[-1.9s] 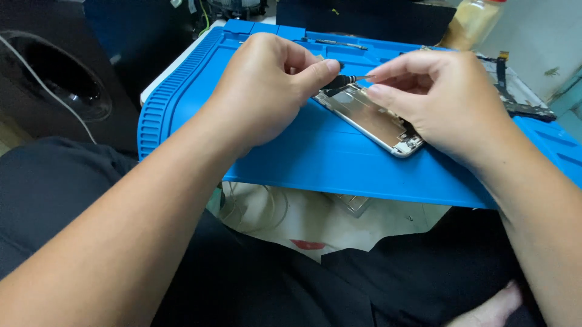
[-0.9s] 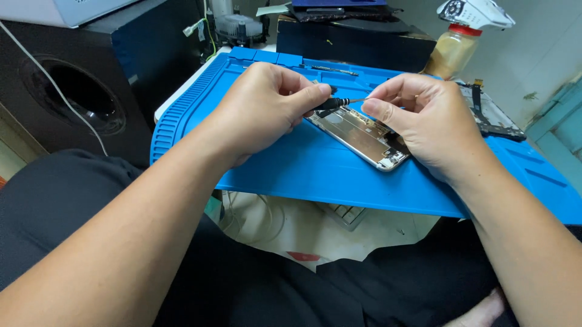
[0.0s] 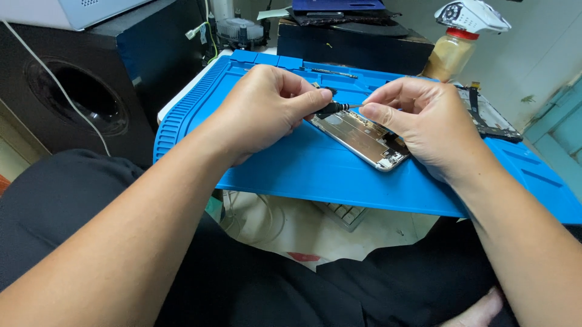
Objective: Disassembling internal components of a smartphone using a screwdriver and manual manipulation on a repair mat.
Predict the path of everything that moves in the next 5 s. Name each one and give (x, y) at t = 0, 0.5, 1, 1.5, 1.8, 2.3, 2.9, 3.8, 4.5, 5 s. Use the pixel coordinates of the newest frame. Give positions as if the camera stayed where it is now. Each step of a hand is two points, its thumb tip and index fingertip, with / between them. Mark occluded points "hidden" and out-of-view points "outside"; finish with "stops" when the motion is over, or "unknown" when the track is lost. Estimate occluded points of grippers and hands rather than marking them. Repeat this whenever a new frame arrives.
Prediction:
black precision screwdriver: (322, 109) (305, 63) (300, 57) (322, 82) (317, 85) (325, 89) (333, 93) (338, 92) (368, 92) (361, 92)
open gold smartphone housing: (358, 136) (353, 130) (382, 142) (385, 145) (383, 140) (384, 139) (384, 136) (384, 137) (381, 136) (379, 136)
left hand: (331, 92)/(328, 114) (298, 63)/(300, 48) (304, 57)/outside (320, 77)/(311, 33) (316, 77)/(288, 44) (331, 91)/(303, 48) (341, 99)/(323, 56) (347, 101)/(335, 62) (367, 95)/(378, 67) (366, 87)/(373, 72)
right hand: (362, 109)/(363, 107) (361, 159)/(359, 145) (428, 159)/(401, 137) (436, 156)/(411, 140) (432, 148)/(409, 137) (425, 150)/(399, 138) (422, 152)/(404, 139) stops

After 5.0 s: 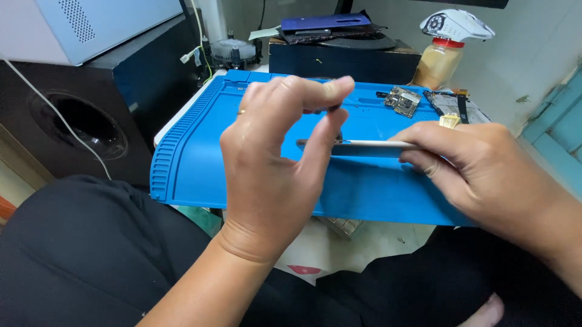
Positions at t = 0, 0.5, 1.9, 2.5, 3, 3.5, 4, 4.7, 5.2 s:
black precision screwdriver: (335, 111) (336, 106) (278, 72) (215, 101) (206, 97) (214, 119) (199, 117) hidden hidden
open gold smartphone housing: (366, 147) (366, 147) (362, 145) (351, 144) (344, 143) (340, 143) stops
left hand: (340, 106)/(344, 93) (347, 105)/(348, 90) (281, 56)/(251, 19) (205, 64)/(232, 51) (203, 79)/(224, 64) (208, 88)/(231, 77) (192, 83)/(218, 74) (256, 96)/(242, 93) (252, 96)/(240, 91)
right hand: (408, 158)/(390, 150) (409, 157)/(393, 152) (401, 153)/(372, 136) (381, 160)/(349, 139) (359, 159)/(338, 121) (301, 157)/(298, 144) (301, 156)/(298, 140) (308, 159)/(309, 116) (330, 154)/(327, 121)

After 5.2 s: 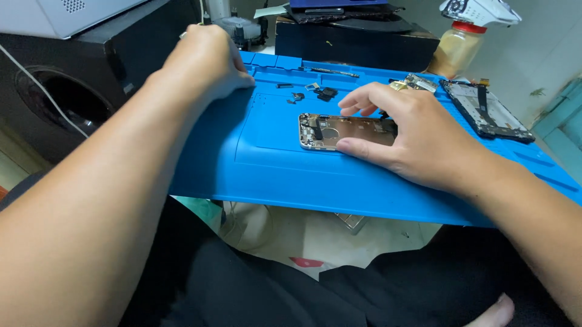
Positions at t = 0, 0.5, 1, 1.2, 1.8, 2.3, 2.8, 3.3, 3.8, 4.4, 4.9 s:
black precision screwdriver: hidden hidden (295, 139) (301, 139) (271, 145) (250, 149) (249, 151) (249, 151) (197, 34) (227, 46) (284, 85)
open gold smartphone housing: (356, 133) (356, 133) (356, 133) (356, 133) (356, 133) (356, 133) (356, 133) (356, 133) (347, 135) stops
tiny silver metal bracket: hidden hidden (342, 104) (345, 106) (327, 112) (308, 118) (305, 119) hidden hidden hidden hidden
left hand: (257, 81)/(245, 74) (270, 57)/(261, 70) (339, 96)/(341, 123) (344, 98)/(352, 123) (302, 88)/(312, 104) (274, 98)/(291, 111) (274, 100)/(290, 115) (265, 100)/(290, 111) (206, 24)/(192, 20) (239, 39)/(211, 15) (283, 75)/(252, 47)
right hand: (342, 146)/(340, 111) (350, 103)/(341, 84) (338, 110)/(339, 101) (350, 109)/(347, 109) (333, 110)/(336, 115) (309, 118)/(313, 122) (309, 119)/(313, 123) (322, 110)/(320, 110) (315, 143)/(313, 124) (318, 107)/(321, 92) (320, 110)/(328, 103)

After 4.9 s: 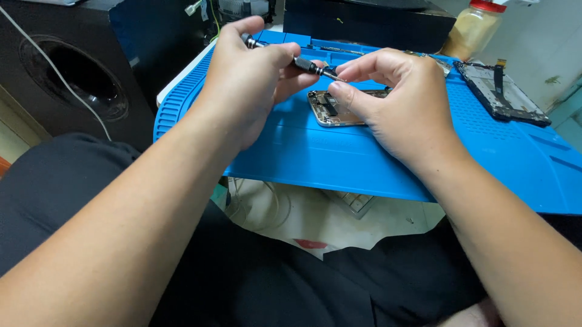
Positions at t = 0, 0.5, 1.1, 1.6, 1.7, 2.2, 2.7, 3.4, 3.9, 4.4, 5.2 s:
black precision screwdriver: (293, 61) (292, 63) (291, 62) (276, 51) (263, 34) (288, 30) (294, 32) (325, 34) (328, 38) (335, 32) (236, 52)
left hand: (292, 50)/(260, 20) (291, 54)/(259, 27) (291, 53)/(260, 25) (283, 39)/(248, 7) (278, 28)/outside (306, 23)/outside (312, 28)/outside (334, 30)/(317, 15) (340, 26)/(324, 19) (343, 35)/outside (236, 70)/(238, 34)
right hand: (330, 87)/(339, 80) (334, 89)/(342, 87) (333, 90)/(339, 88) (330, 106)/(339, 75) (326, 117)/(327, 93) (327, 121)/(314, 108) (328, 120)/(315, 108) (329, 121)/(315, 110) (328, 121)/(314, 110) (328, 120)/(314, 112) (359, 50)/(364, 40)

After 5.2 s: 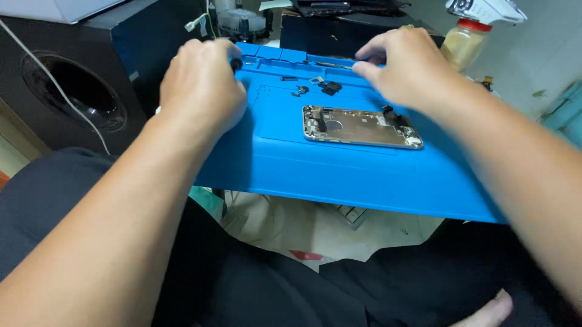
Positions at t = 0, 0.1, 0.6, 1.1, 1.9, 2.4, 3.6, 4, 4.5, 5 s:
black precision screwdriver: (235, 65) (239, 75) (243, 75) hidden hidden hidden (251, 76) (251, 76) (251, 76) (222, 33)
open gold smartphone housing: (361, 127) (361, 127) (361, 127) (361, 127) (352, 119) (356, 118) (364, 123) (348, 125) (361, 127) (351, 122)
long narrow logic board: (337, 65) (337, 65) (333, 63) (352, 73) (350, 83) (363, 103) hidden (344, 117) (345, 110) (345, 110)
left hand: (234, 83)/(237, 49) (230, 85)/(236, 60) (238, 73)/(239, 54) (297, 45)/(304, 32) (320, 104)/(322, 94) (336, 111)/(338, 109) (352, 115)/(350, 115) (348, 112)/(347, 112) (242, 60)/(222, 61) (222, 21)/(212, 21)
right hand: (353, 65)/(357, 55) (351, 64)/(360, 62) (350, 64)/(359, 67) (366, 77)/(372, 73) (323, 149)/(315, 124) (328, 144)/(311, 119) (330, 143)/(329, 131) (330, 142)/(327, 128) (360, 131)/(351, 109) (341, 132)/(337, 111)

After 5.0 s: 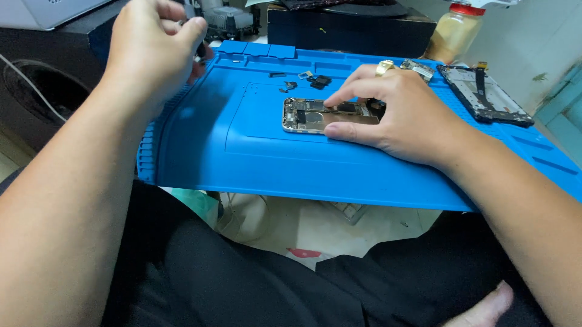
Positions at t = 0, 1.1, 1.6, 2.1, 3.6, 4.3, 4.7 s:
black precision screwdriver: (195, 32) (203, 24) (287, 56) stops
left hand: (202, 20)/(192, 21) (218, 18)/outside (289, 47)/(260, 16) (292, 48)/(262, 18) (294, 49)/(264, 18) (293, 50)/(264, 17) (296, 45)/(266, 24)
right hand: (329, 128)/(325, 106) (339, 80)/(335, 76) (328, 89)/(332, 87) (330, 90)/(337, 95) stops

